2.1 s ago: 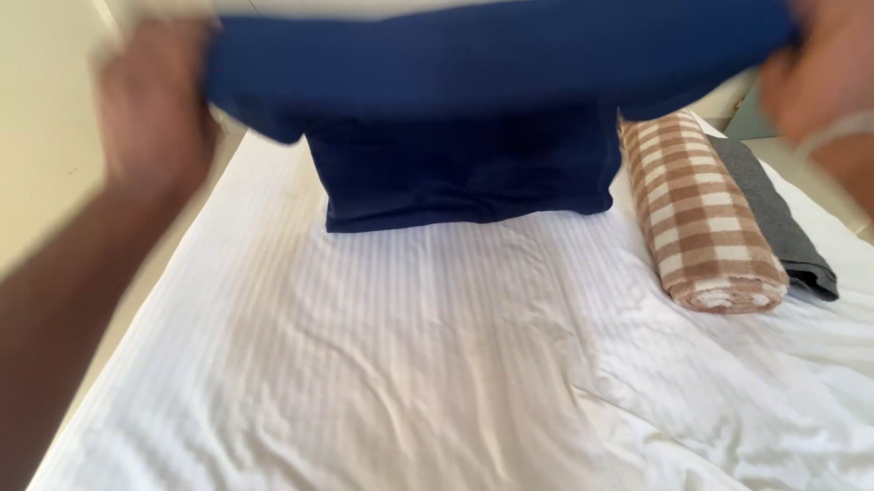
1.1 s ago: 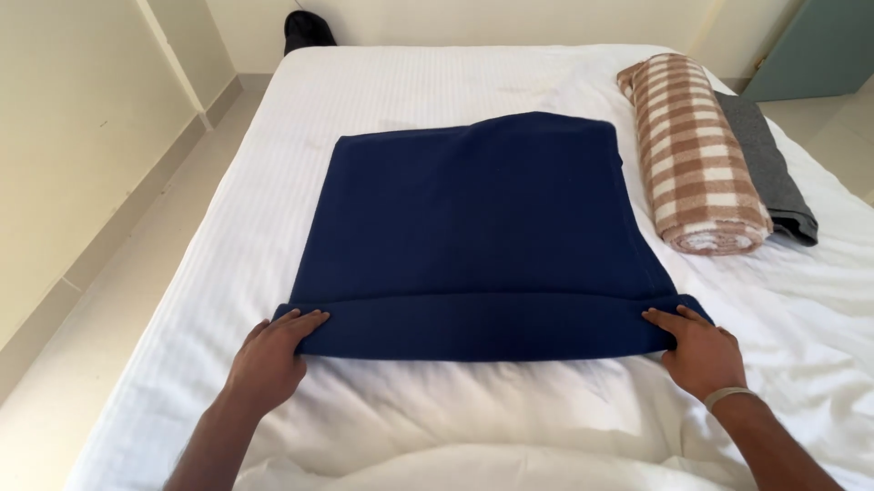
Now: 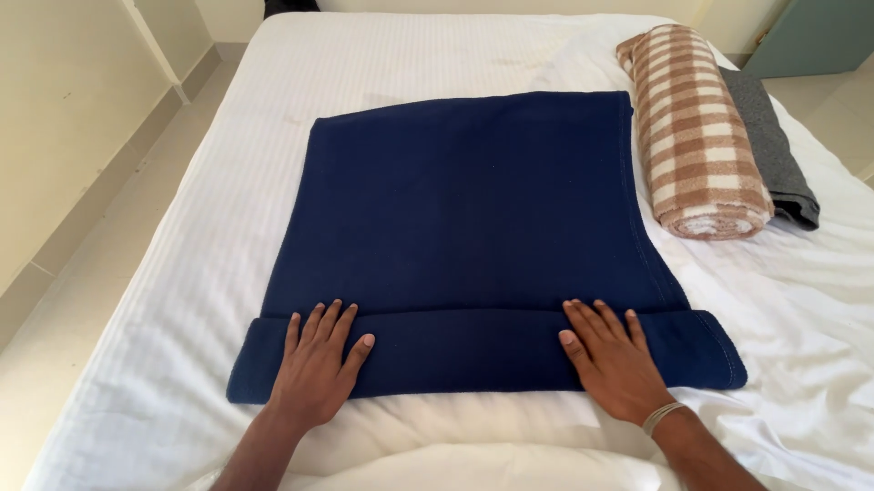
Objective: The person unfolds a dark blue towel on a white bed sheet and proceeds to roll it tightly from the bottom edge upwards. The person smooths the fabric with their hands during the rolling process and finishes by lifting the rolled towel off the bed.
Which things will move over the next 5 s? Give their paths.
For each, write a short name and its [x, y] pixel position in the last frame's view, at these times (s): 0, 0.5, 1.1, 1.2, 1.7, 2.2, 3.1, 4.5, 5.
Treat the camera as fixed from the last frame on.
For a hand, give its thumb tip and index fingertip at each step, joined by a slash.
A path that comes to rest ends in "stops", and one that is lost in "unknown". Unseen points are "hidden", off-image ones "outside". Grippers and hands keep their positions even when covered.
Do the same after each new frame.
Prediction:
left hand: [367, 338]/[348, 307] [294, 325]/[262, 303] [259, 312]/[253, 335] [264, 303]/[259, 325] [255, 305]/[241, 313] [366, 331]/[345, 298] [396, 418]/[375, 348] [273, 483]/outside [150, 469]/outside
right hand: [564, 338]/[569, 301] [675, 312]/[694, 308] [716, 311]/[732, 331] [722, 310]/[728, 326] [727, 303]/[732, 329] [545, 337]/[542, 312] [553, 412]/[564, 347] [663, 460]/[650, 417] [583, 394]/[574, 381]

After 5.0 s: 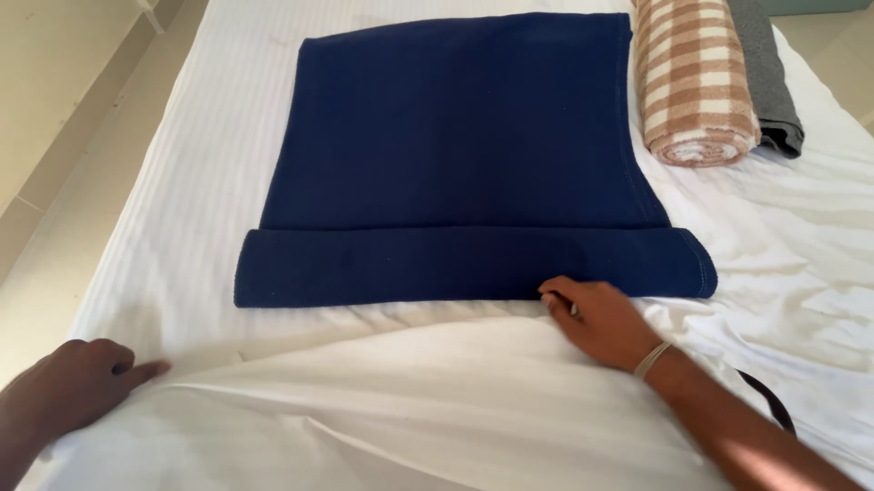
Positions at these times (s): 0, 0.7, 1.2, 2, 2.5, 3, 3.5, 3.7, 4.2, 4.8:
dark blue towel: [464, 166] [464, 166] [462, 169] [463, 196] [467, 197] [465, 193] [463, 195] [463, 190] [462, 190] [471, 186]
left hand: [162, 363]/[122, 387] [317, 312]/[330, 240] [306, 305]/[318, 236] [257, 336]/[299, 270] [264, 282]/[274, 245] [259, 264]/[230, 228] [261, 258]/[228, 261] [262, 257]/[225, 255] [236, 252]/[239, 260] [248, 224]/[235, 250]
right hand: [553, 302]/[547, 293] [627, 307]/[622, 236] [634, 306]/[626, 241] [645, 312]/[619, 268] [647, 287]/[634, 258] [664, 274]/[667, 238] [680, 261]/[703, 245] [675, 264]/[683, 253] [675, 252]/[690, 248] [690, 232]/[703, 245]

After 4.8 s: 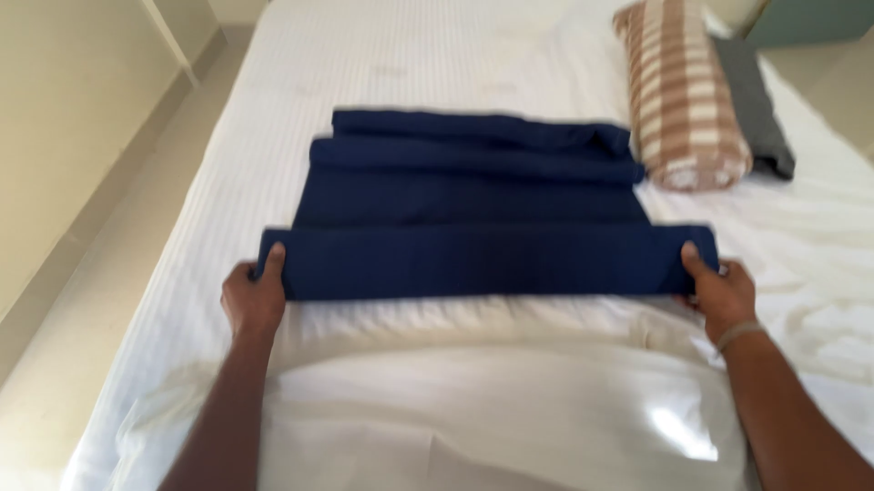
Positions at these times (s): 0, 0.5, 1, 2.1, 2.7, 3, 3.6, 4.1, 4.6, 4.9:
left hand: [281, 250]/[267, 274] [285, 267]/[254, 273] [276, 284]/[262, 299] [410, 316]/[393, 271] [353, 282]/[325, 258] [348, 273]/[314, 253] [479, 264]/[457, 238] [323, 278]/[297, 255] [434, 298]/[420, 261] [433, 302]/[421, 262]
right hand: [686, 245]/[701, 257] [672, 258]/[674, 268] [686, 278]/[700, 286] [518, 266]/[540, 242] [667, 253]/[695, 249] [627, 252]/[644, 238] [571, 266]/[580, 244] [573, 273]/[584, 246] [487, 338]/[458, 298] [490, 341]/[469, 318]

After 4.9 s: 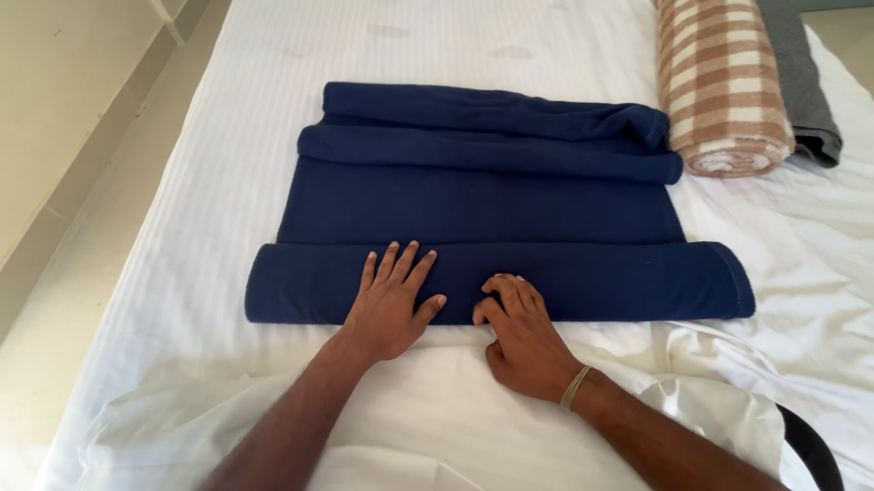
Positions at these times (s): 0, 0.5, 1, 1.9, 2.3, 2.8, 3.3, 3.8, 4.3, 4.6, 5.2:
left hand: [441, 300]/[428, 255] [435, 298]/[423, 255] [428, 304]/[414, 262] [366, 336]/[368, 267] [345, 340]/[339, 265] [328, 335]/[339, 264] [335, 312]/[344, 255] [333, 338]/[343, 268] [347, 297]/[362, 236] [358, 295]/[367, 260] [352, 282]/[361, 255]
right hand: [502, 345]/[481, 319] [569, 325]/[549, 309] [605, 366]/[594, 340] [579, 333]/[565, 261] [655, 329]/[647, 250] [658, 325]/[643, 260] [656, 319]/[641, 261] [627, 333]/[618, 260] [621, 315]/[606, 257] [637, 293]/[645, 251] [653, 296]/[649, 262]

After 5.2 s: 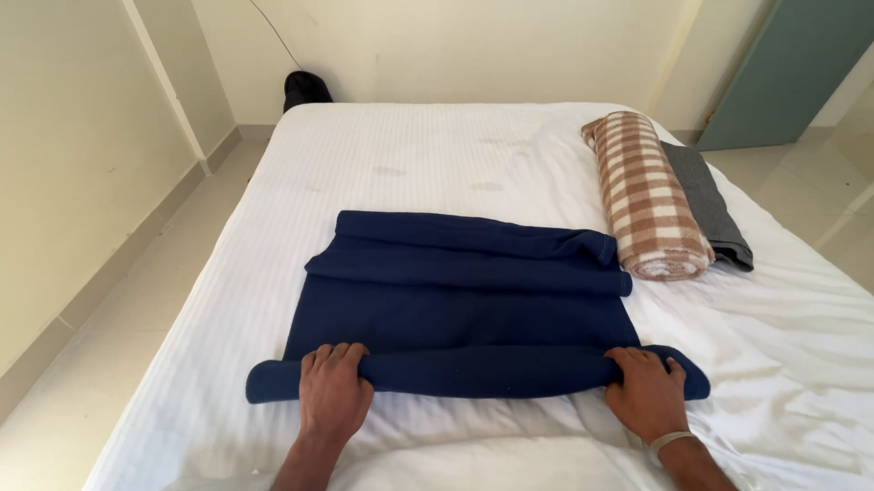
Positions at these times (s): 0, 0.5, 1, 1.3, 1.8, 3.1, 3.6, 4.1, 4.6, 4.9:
dark blue towel: [470, 311] [473, 311] [472, 303] [472, 306] [469, 292] [470, 332] [472, 45] [463, 129] [452, 237] [444, 254]
left hand: [350, 376]/[359, 351] [351, 385]/[357, 356] [343, 365]/[345, 326] [337, 366]/[317, 319] [317, 351]/[268, 351] [274, 355]/[271, 375] [265, 97]/[268, 103] [266, 142]/[263, 144] [289, 297]/[268, 311] [286, 327]/[269, 342]
right hand: [616, 382]/[609, 351] [626, 380]/[623, 352] [627, 361]/[637, 330] [636, 350]/[665, 324] [641, 333]/[654, 345] [735, 371]/[720, 378] [722, 67]/[714, 68] [684, 103]/[687, 100] [644, 297]/[661, 295] [653, 320]/[663, 321]

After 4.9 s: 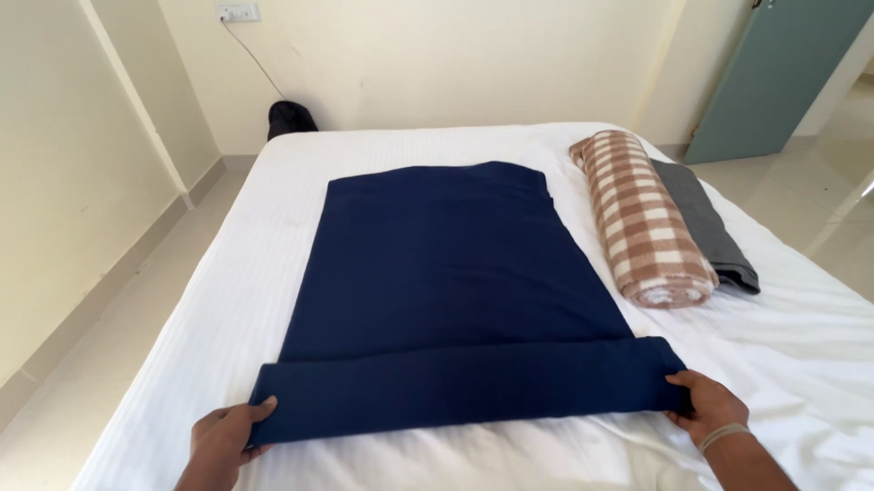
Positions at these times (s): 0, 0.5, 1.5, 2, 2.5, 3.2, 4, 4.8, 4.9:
dark blue towel: [448, 306] [463, 327] [460, 331] [461, 327] [461, 327] [461, 327] [461, 347] [460, 312] [460, 308]
left hand: [277, 398]/[259, 414] [276, 434]/[256, 450] [296, 421]/[259, 397] [406, 440]/[386, 395] [397, 430]/[375, 391] [344, 489]/[351, 401] [328, 480]/[349, 427] [310, 387]/[259, 385] [310, 384]/[267, 388]
right hand: [679, 373]/[689, 374] [700, 404]/[705, 408] [591, 470]/[576, 405] [433, 460]/[441, 402] [648, 391]/[676, 369] [614, 448]/[573, 379] [628, 467]/[589, 427] [631, 383]/[643, 352] [639, 377]/[656, 348]

